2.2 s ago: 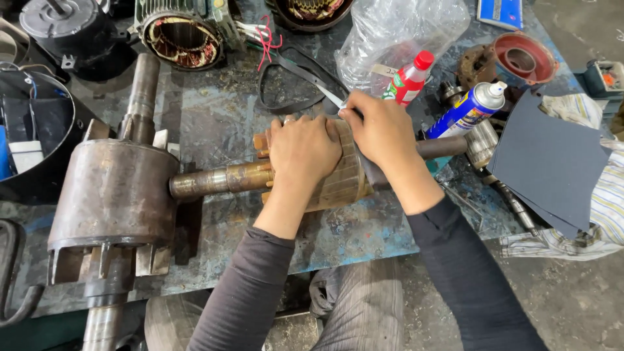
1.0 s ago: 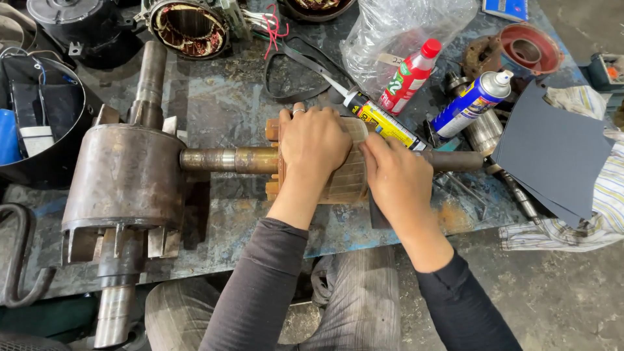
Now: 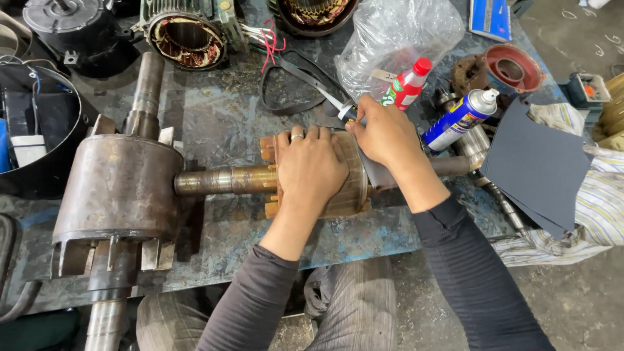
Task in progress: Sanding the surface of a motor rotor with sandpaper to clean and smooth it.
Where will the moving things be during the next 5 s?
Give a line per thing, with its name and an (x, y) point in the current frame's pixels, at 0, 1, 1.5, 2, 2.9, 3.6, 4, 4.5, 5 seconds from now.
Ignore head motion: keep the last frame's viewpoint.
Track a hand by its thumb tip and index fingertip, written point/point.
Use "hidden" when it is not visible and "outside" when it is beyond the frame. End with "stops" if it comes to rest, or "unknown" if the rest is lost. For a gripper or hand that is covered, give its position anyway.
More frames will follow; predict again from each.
rusty motor rotor with shaft: (322, 175) (319, 172) (319, 167) (319, 163) (317, 160) (315, 154) stops
folded gray sandpaper piece: (374, 166) (366, 166) (363, 207) (357, 229) (364, 171) (363, 203) (361, 145) (366, 167) (354, 218)
left hand: (337, 140)/(325, 142) (330, 127)/(321, 139) (331, 116)/(324, 132) (333, 105)/(326, 123) (338, 105)/(329, 121) (335, 95)/(325, 110) (339, 100)/(325, 115) (334, 95)/(329, 115) (340, 93)/(328, 106)
right hand: (351, 127)/(362, 120) (356, 120)/(368, 116) (358, 164)/(369, 174) (354, 200)/(364, 205) (358, 125)/(372, 127) (357, 164)/(368, 175) (350, 95)/(362, 94) (361, 130)/(365, 133) (355, 185)/(359, 203)

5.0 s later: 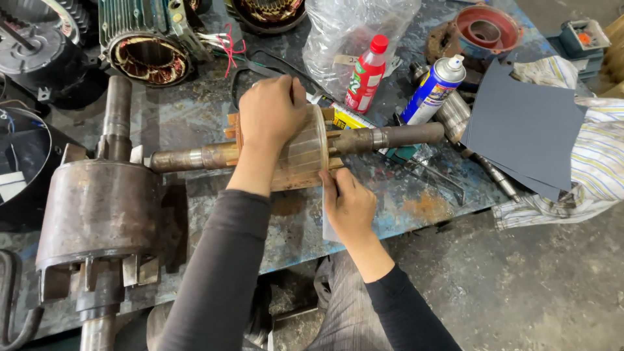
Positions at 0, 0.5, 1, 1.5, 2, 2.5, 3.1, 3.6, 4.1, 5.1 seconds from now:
rusty motor rotor with shaft: (283, 149) (281, 145) (283, 134) (283, 134) (282, 138) (277, 144) (282, 141) (281, 139) (280, 141) (278, 144)
folded gray sandpaper piece: (329, 208) (343, 226) (334, 170) (329, 174) (334, 145) (330, 125) (325, 181) (332, 159) (335, 119) (328, 138)
left hand: (296, 85)/(288, 99) (299, 109)/(287, 112) (303, 106)/(285, 96) (300, 106)/(285, 97) (299, 114)/(281, 96) (290, 125)/(280, 104) (293, 118)/(283, 102) (294, 118)/(283, 101) (293, 126)/(281, 103) (294, 125)/(281, 104)
right hand: (324, 174)/(332, 192) (337, 204)/(343, 195) (322, 145)/(336, 150) (321, 150)/(332, 161) (320, 112)/(334, 111) (313, 83)/(322, 79) (325, 147)/(331, 161) (324, 122)/(338, 121) (319, 85)/(330, 74) (319, 95)/(330, 92)

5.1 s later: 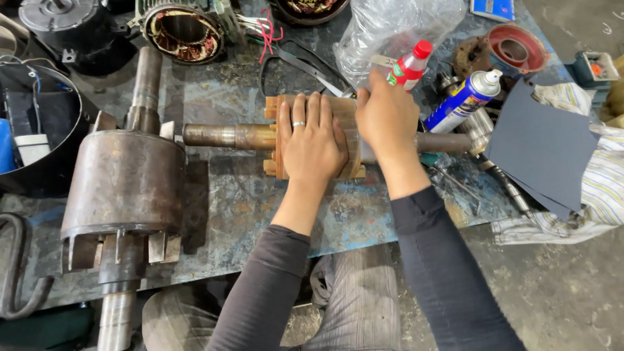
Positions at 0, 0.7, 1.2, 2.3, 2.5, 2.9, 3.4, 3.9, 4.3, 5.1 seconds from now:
rusty motor rotor with shaft: (318, 137) (321, 138) (318, 126) (319, 120) stops
folded gray sandpaper piece: (365, 137) (358, 196) (353, 181) (364, 136) (354, 176) (362, 125) (361, 116) (355, 180) (363, 191) (354, 180)
left hand: (337, 120)/(325, 98) (336, 116)/(326, 97) (336, 96)/(325, 88) (334, 82)/(325, 85) (334, 82)/(325, 85) (335, 82)/(326, 78) (334, 87)/(325, 83) stops
right hand: (362, 93)/(372, 91) (361, 163)/(366, 179) (354, 152)/(364, 164) (364, 111)/(373, 118) (359, 151)/(364, 165) (365, 86)/(374, 91) (364, 79)/(372, 86) (358, 157)/(361, 172) (360, 169)/(364, 177) (357, 150)/(364, 168)

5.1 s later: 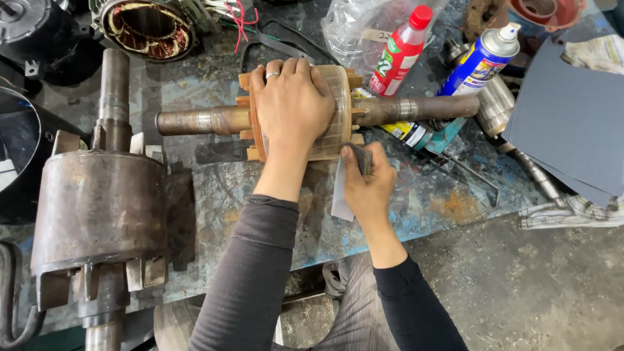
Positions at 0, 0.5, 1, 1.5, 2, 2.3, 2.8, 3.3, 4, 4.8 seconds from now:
rusty motor rotor with shaft: (302, 115) (303, 113) (303, 114) (303, 114) (303, 113) (302, 112) (302, 113) (302, 136) (307, 144) (307, 144)
folded gray sandpaper piece: (346, 183) (352, 151) (349, 171) (348, 158) (352, 138) (346, 171) (360, 197) (392, 259) (375, 246) (367, 247)
left hand: (314, 72)/(306, 76) (314, 71)/(307, 75) (312, 73)/(306, 78) (313, 75)/(306, 78) (314, 72)/(307, 76) (314, 69)/(306, 77) (317, 73)/(310, 74) (329, 136)/(320, 99) (366, 250)/(363, 228) (350, 247)/(354, 223)
right hand: (347, 149)/(358, 169) (351, 111)/(370, 132) (353, 146)/(361, 160) (348, 130)/(357, 146) (354, 103)/(363, 116) (349, 148)/(357, 163) (356, 163)/(362, 170) (411, 225)/(389, 226) (384, 222)/(380, 209) (359, 251)/(374, 209)

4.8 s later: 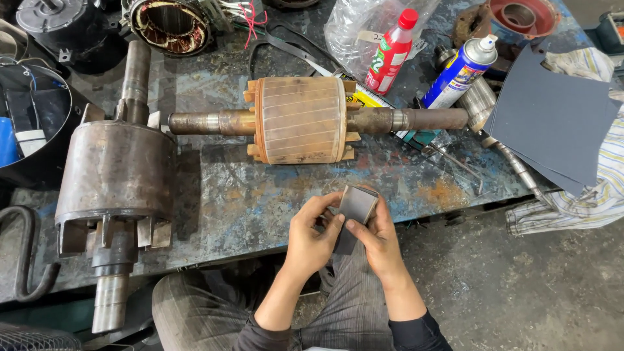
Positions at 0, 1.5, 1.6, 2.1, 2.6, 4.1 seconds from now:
rusty motor rotor with shaft: (301, 120) (301, 117) (303, 114) (303, 102) stops
folded gray sandpaper piece: (354, 216) (352, 166) (350, 165) (343, 148) (345, 105) (340, 148)
left hand: (338, 214)/(342, 191) (329, 98)/(318, 73) (330, 88)/(318, 69) (326, 59)/(314, 62) (326, 58)/(314, 63) (327, 54)/(311, 60)
right hand: (347, 221)/(362, 185) (331, 153)/(346, 166) (340, 145)/(352, 165) (337, 129)/(343, 148) (338, 83)/(350, 88) (338, 134)/(347, 152)

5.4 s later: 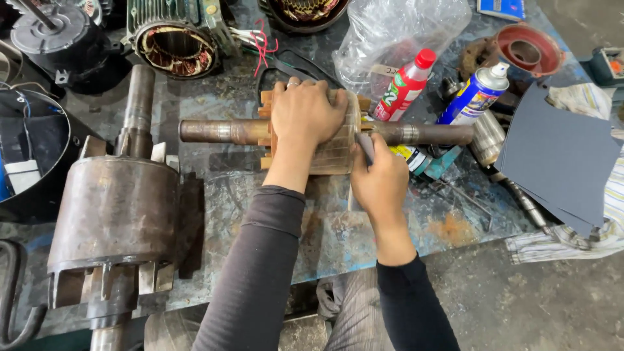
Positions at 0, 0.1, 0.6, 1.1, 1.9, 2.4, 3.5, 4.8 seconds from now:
rusty motor rotor with shaft: (316, 133) (316, 132) (313, 140) (316, 140) (315, 134) (314, 139) (317, 139) (315, 160)
folded gray sandpaper piece: (360, 164) (361, 160) (360, 114) (358, 127) (353, 191) (358, 108) (362, 185) (352, 125)
left hand: (343, 93)/(325, 98) (343, 93)/(325, 98) (333, 106)/(326, 101) (329, 104)/(326, 103) (332, 93)/(325, 97) (331, 106)/(324, 102) (329, 102)/(325, 104) (328, 142)/(326, 120)
right hand: (357, 147)/(364, 155) (356, 139)/(365, 144) (349, 83)/(355, 75) (352, 104)/(362, 104) (352, 172)/(359, 186) (350, 75)/(353, 67) (358, 161)/(369, 156) (339, 96)/(359, 96)

